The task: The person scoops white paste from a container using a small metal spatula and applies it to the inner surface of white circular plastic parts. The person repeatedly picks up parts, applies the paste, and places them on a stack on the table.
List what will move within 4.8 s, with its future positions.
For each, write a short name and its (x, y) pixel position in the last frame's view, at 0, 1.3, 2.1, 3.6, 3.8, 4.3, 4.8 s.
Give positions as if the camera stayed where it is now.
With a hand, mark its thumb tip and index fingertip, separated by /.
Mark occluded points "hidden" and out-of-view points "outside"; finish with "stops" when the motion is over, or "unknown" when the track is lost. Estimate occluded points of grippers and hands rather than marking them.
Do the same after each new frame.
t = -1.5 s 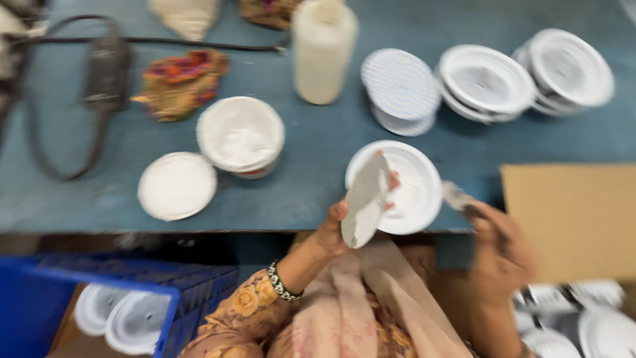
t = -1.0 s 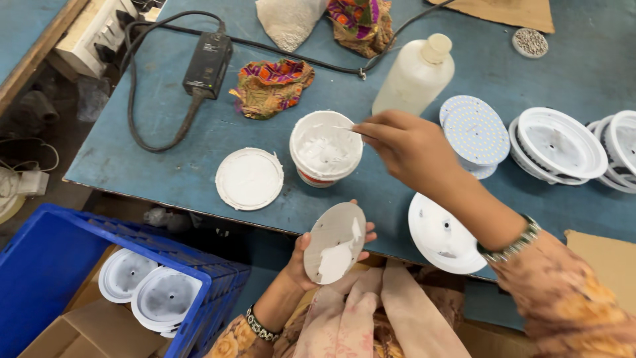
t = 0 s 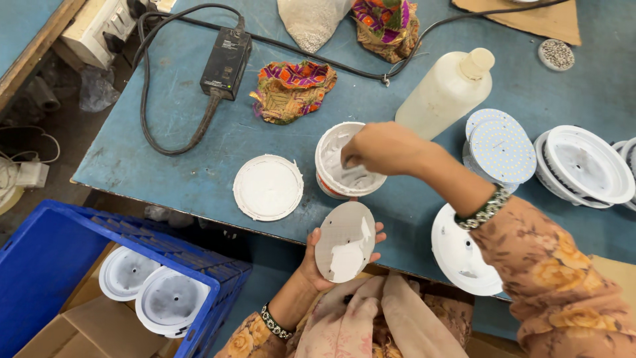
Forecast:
small metal spatula: (350, 166) (400, 183) (487, 270) (480, 277) (470, 283) (490, 296) (484, 273)
round LED plate with metal back: (345, 242) (361, 250) (448, 284) (462, 280) (450, 268) (440, 260) (466, 284)
left hand: (314, 227)/(358, 205) (329, 228)/(380, 220) (442, 314)/(446, 221) (471, 308)/(455, 221) (455, 287)/(438, 214) (433, 262)/(439, 211) (470, 303)/(462, 228)
right hand: (355, 163)/(348, 163) (412, 173)/(400, 169) (500, 278)/(499, 262) (485, 281)/(485, 266) (474, 290)/(473, 273) (506, 309)/(503, 292) (484, 294)/(493, 276)

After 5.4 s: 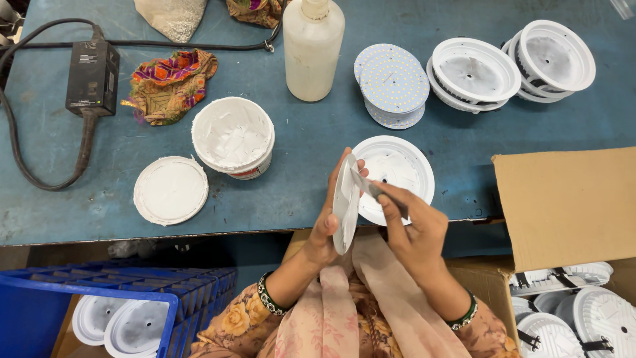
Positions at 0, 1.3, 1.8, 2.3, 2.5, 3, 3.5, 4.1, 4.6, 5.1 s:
small metal spatula: (374, 190) (353, 185) (371, 180) (376, 175) (353, 177) (350, 176) (348, 177) (321, 210) (329, 191) (325, 198)
round LED plate with metal back: (346, 203) (349, 202) (348, 200) (346, 199) (345, 199) (345, 198) (342, 195) (325, 186) (326, 190) (329, 191)
left hand: (329, 219)/(346, 153) (332, 210)/(343, 155) (328, 208)/(348, 152) (325, 201)/(345, 152) (323, 202)/(343, 152) (320, 202)/(347, 152) (314, 194)/(341, 147) (293, 184)/(320, 142) (294, 193)/(324, 139) (289, 197)/(324, 141)
right hand: (381, 195)/(381, 182) (366, 205)/(366, 190) (383, 190)/(382, 177) (386, 182)/(384, 168) (367, 192)/(364, 178) (370, 193)/(367, 182) (368, 192)/(364, 179) (347, 237)/(327, 222) (366, 212)/(346, 196) (352, 216)/(339, 204)

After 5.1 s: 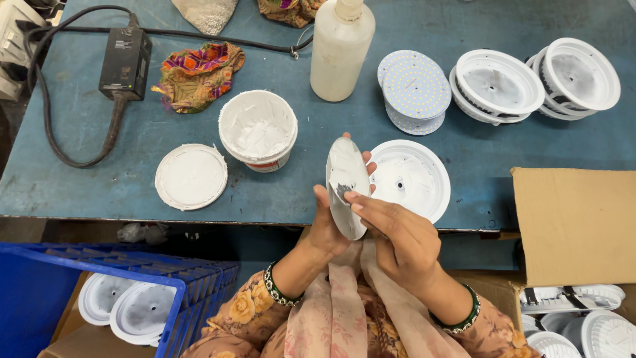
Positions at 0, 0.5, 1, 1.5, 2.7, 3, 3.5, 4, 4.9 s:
small metal spatula: (346, 194) (369, 229) (377, 226) (498, 225) (536, 241) (516, 229) (520, 237) (518, 241) (502, 237)
round LED plate with metal back: (348, 188) (344, 183) (344, 181) (407, 181) (415, 12) (423, 13) (423, 13) hidden hidden
white round plastic housing: (404, 184) (404, 184) (404, 184) (404, 184) (410, 14) (423, 15) (423, 15) hidden hidden
left hand: (310, 191)/(344, 140) (306, 180)/(342, 137) (305, 181)/(341, 132) (424, 217)/(436, 150) (404, 9)/(393, 5) (418, 42)/(424, 29) (444, 160)/(494, 178) (422, 215)/(425, 222) (313, 258)/(321, 234)
right hand: (371, 214)/(360, 200) (392, 230)/(385, 223) (407, 235)/(407, 224) (514, 239)/(516, 228) (556, 253)/(555, 243) (538, 240)/(534, 231) (542, 248)/(539, 237) (542, 253)/(536, 242) (527, 250)/(518, 236)

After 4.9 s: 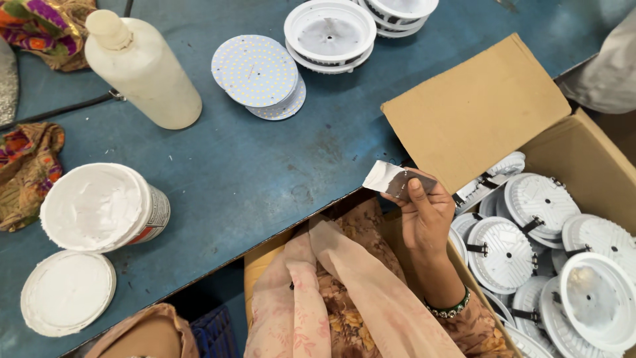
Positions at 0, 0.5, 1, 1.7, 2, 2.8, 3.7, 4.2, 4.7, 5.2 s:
small metal spatula: (396, 181) (391, 182) (386, 179) (394, 179) (421, 172) (428, 174) (269, 168) (270, 174) (196, 159) (66, 186)
white round plastic housing: (330, 31) (330, 31) (330, 31) (330, 31) (330, 31) (319, 146) (288, 180) (287, 183) (289, 183) (300, 180)
right hand: (418, 182)/(408, 172) (410, 182)/(401, 172) (409, 181)/(399, 174) (412, 179)/(405, 169) (442, 173)/(437, 165) (439, 179)/(439, 166) (292, 176)/(273, 168) (292, 187)/(268, 182) (229, 169)/(198, 160) (94, 183)/(74, 183)

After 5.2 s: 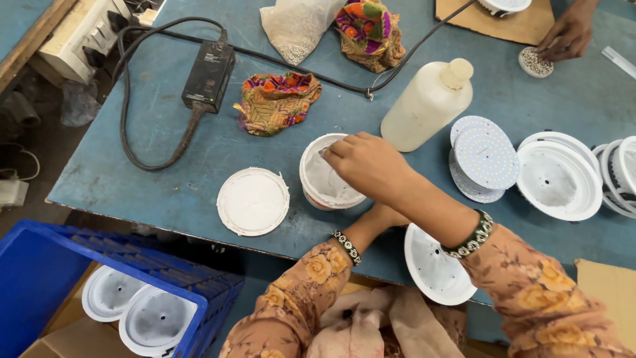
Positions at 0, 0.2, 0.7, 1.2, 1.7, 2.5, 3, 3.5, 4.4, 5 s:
small metal spatula: (324, 153) (327, 155) (335, 161) (344, 167) (371, 164) (494, 187) (453, 242) (451, 246) (460, 244) (460, 253)
left hand: (424, 213)/(423, 189) (425, 212)/(424, 190) (425, 206)/(425, 187) (431, 202)/(426, 200) (429, 199)/(425, 197) (432, 214)/(427, 212) (428, 209)/(427, 208) stops
right hand: (343, 165)/(329, 154) (333, 164)/(327, 161) (337, 174)/(338, 174) (361, 168)/(349, 160) (375, 164)/(366, 156) (516, 197)/(506, 182) (469, 262)/(460, 245) (470, 266)/(456, 246) (481, 264)/(470, 246) (472, 261)/(464, 245)

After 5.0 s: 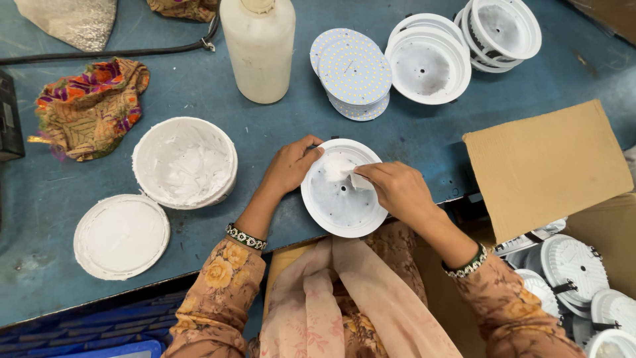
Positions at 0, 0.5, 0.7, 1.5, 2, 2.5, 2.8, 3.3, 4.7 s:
small metal spatula: (360, 180) (360, 180) (359, 177) (323, 179) (349, 212) (332, 183) (327, 179) (363, 187) (372, 204)
left hand: (320, 149)/(322, 147) (321, 149)/(323, 147) (321, 146)/(323, 144) (320, 146)/(323, 144) (318, 145)/(322, 144) (318, 144)/(321, 143) (318, 144)/(321, 142) (316, 142)/(318, 141) (321, 186)/(308, 167)
right hand: (373, 182)/(360, 170) (384, 185)/(369, 175) (378, 181)/(364, 171) (344, 198)/(321, 180) (377, 224)/(352, 216) (357, 192)/(334, 181) (355, 189)/(332, 179) (389, 195)/(368, 183) (395, 217)/(386, 200)

